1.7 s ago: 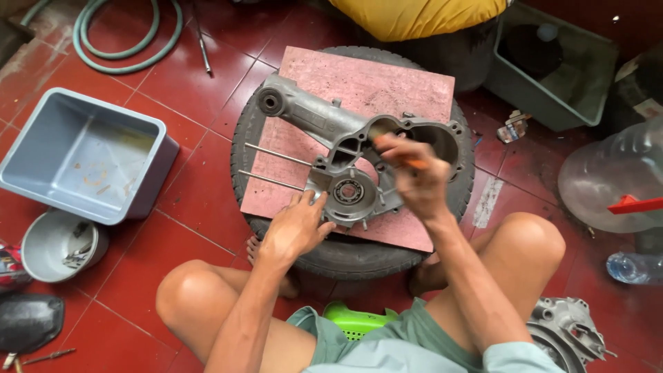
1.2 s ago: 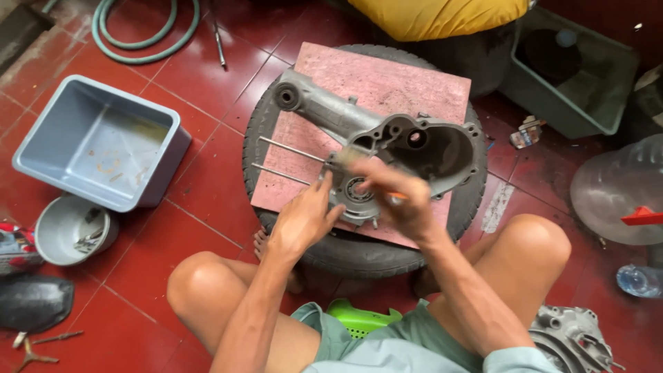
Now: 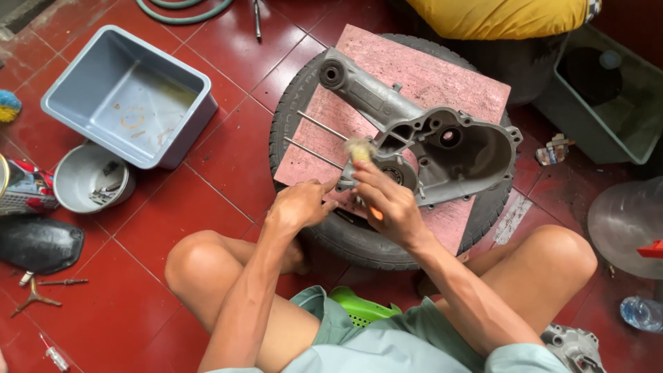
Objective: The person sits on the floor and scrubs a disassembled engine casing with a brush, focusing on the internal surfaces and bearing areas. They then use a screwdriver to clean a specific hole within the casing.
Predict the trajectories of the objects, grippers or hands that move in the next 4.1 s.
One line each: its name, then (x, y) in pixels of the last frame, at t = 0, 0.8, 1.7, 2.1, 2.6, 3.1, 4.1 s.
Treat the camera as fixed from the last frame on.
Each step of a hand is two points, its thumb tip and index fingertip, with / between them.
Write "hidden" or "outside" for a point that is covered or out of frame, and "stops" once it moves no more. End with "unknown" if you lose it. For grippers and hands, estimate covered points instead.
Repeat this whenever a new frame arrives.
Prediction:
orange-handled brush: (366, 174) (310, 136) (314, 135) (296, 127) (325, 154) (308, 166) (329, 155)
left hand: (332, 202)/(332, 183) (354, 215)/(346, 182) (359, 217)/(349, 184) (358, 214)/(346, 181) (359, 220)/(342, 185) (364, 217)/(346, 193) (346, 214)/(342, 196)
right hand: (355, 188)/(353, 186) (314, 150)/(322, 149) (314, 151)/(316, 149) (311, 145)/(307, 144) (332, 167)/(335, 165) (307, 173)/(311, 174) (333, 163)/(324, 164)

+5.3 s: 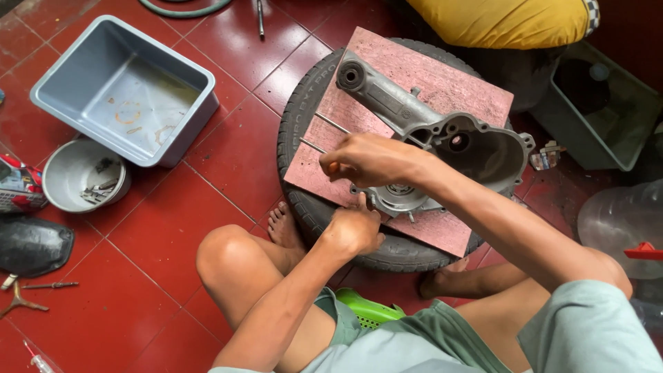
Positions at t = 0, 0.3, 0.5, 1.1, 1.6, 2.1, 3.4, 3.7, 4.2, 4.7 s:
orange-handled brush: (335, 168) (353, 164) (381, 166) (367, 177) (382, 181) (394, 184) (425, 186) (426, 187) (424, 196) (425, 198)
left hand: (376, 237)/(368, 217) (375, 232)/(360, 216) (366, 223)/(351, 215) (363, 220)/(353, 204) (362, 222)/(349, 203) (363, 224)/(351, 209) (369, 216)/(362, 180) (369, 214)/(364, 182) (367, 211)/(368, 186) (369, 213)/(362, 185)
right hand: (335, 176)/(332, 176) (345, 179)/(346, 174) (380, 179)/(384, 173) (362, 186)/(366, 181) (375, 184)/(373, 179) (388, 187)/(385, 181) (424, 187)/(423, 180) (417, 183)/(419, 179) (423, 208)/(423, 200) (422, 203)/(415, 205)

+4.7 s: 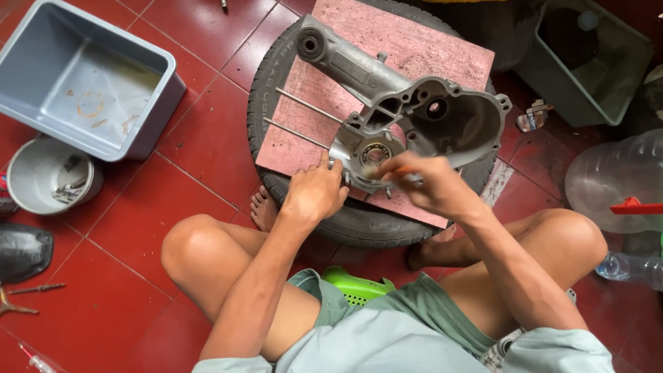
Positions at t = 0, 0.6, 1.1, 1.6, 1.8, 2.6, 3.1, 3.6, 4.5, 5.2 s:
orange-handled brush: (391, 171) (386, 171) (391, 193) (382, 187) (392, 177) (395, 179) (393, 182) (386, 189) (394, 166) (389, 169)
left hand: (342, 191)/(335, 163) (344, 191)/(334, 162) (361, 198)/(361, 163) (357, 194)/(353, 152) (356, 193)/(353, 156) (357, 195)/(354, 159) (356, 195)/(353, 160) (353, 186)/(350, 170) (335, 170)/(337, 166) (337, 173)/(339, 163)
right hand: (389, 177)/(381, 180) (398, 178)/(375, 177) (395, 211)/(378, 196) (376, 210)/(369, 194) (399, 210)/(382, 193) (389, 194)/(384, 184) (389, 187)/(388, 182) (387, 195)/(377, 187) (384, 167)/(385, 162) (393, 182)/(381, 166)

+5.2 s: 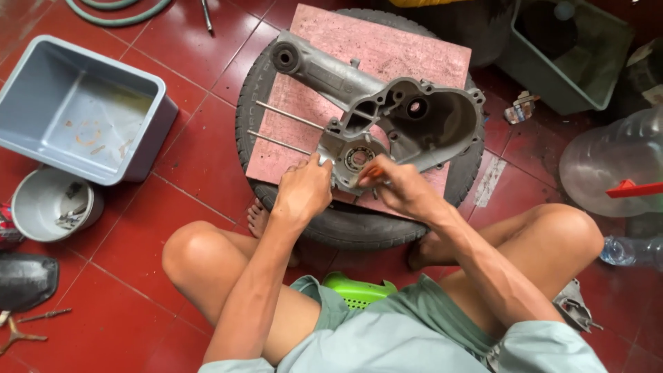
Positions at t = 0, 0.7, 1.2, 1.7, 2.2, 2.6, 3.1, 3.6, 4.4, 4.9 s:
orange-handled brush: (371, 174) (360, 160) (353, 178) (363, 162) (361, 198) (354, 182) (376, 178) (378, 160) (366, 168) (346, 150)
left hand: (323, 182)/(325, 172) (336, 196)/(339, 185) (337, 190)/(323, 182) (333, 191)/(320, 193) (335, 193)/(322, 195) (333, 193)/(323, 192) (334, 197)/(321, 194) (331, 191)/(320, 196) (331, 187)/(314, 192) (308, 177)/(313, 170)
right hand: (376, 186)/(362, 172) (362, 171)/(359, 166) (367, 196)/(348, 185) (378, 201)/(364, 174) (359, 205)/(354, 202) (357, 217)/(350, 193) (375, 176)/(369, 173) (370, 159)/(374, 158) (353, 165)/(356, 161) (338, 150)/(337, 147)

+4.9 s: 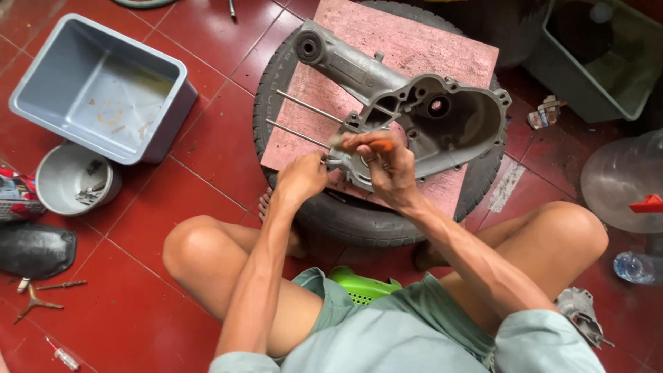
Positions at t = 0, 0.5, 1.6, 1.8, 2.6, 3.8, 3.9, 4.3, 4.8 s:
orange-handled brush: (365, 144) (330, 152) (290, 139) (256, 132) (269, 141) (280, 112) (263, 72) (306, 135) (312, 157)
left hand: (323, 170)/(327, 163) (321, 172)/(325, 166) (295, 165)/(311, 150) (293, 167)/(311, 149) (276, 170)/(285, 152) (322, 168)/(316, 150) (321, 169)/(315, 152) (317, 169)/(319, 160) (311, 170)/(318, 165)
right hand: (356, 143)/(356, 140) (320, 151)/(325, 148) (288, 148)/(287, 146) (253, 134)/(255, 142) (275, 143)/(271, 148) (295, 120)/(288, 126) (285, 85)/(254, 92) (307, 146)/(299, 147) (320, 160)/(302, 160)

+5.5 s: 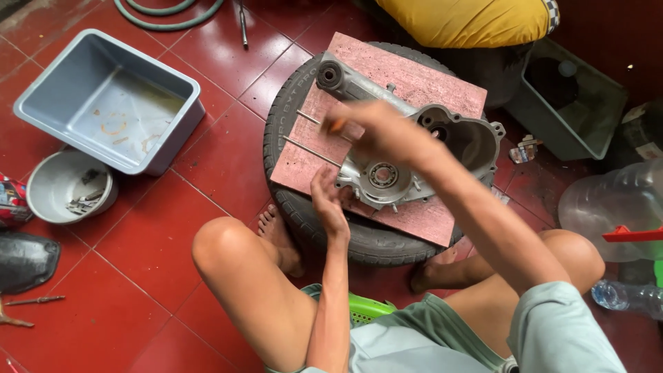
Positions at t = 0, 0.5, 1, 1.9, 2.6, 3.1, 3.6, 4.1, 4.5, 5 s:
orange-handled brush: (338, 124) (361, 124) (362, 108) (406, 133) (391, 180) (393, 189) (398, 185) (402, 176) (403, 176) (385, 176)
left hand: (316, 178)/(324, 165) (352, 183)/(342, 164) (350, 180)/(338, 167) (354, 181)/(342, 168) (350, 195)/(338, 182) (360, 199)/(359, 192) (363, 198)/(360, 195) (359, 199)/(365, 199) stops
right hand: (355, 147)/(321, 122) (354, 126)/(356, 124) (350, 102)/(356, 106) (408, 118)/(412, 120) (385, 176)/(385, 176) (384, 193)/(386, 187) (401, 192)/(394, 185) (396, 174)/(401, 170) (397, 171)/(402, 170) (378, 186)/(382, 175)

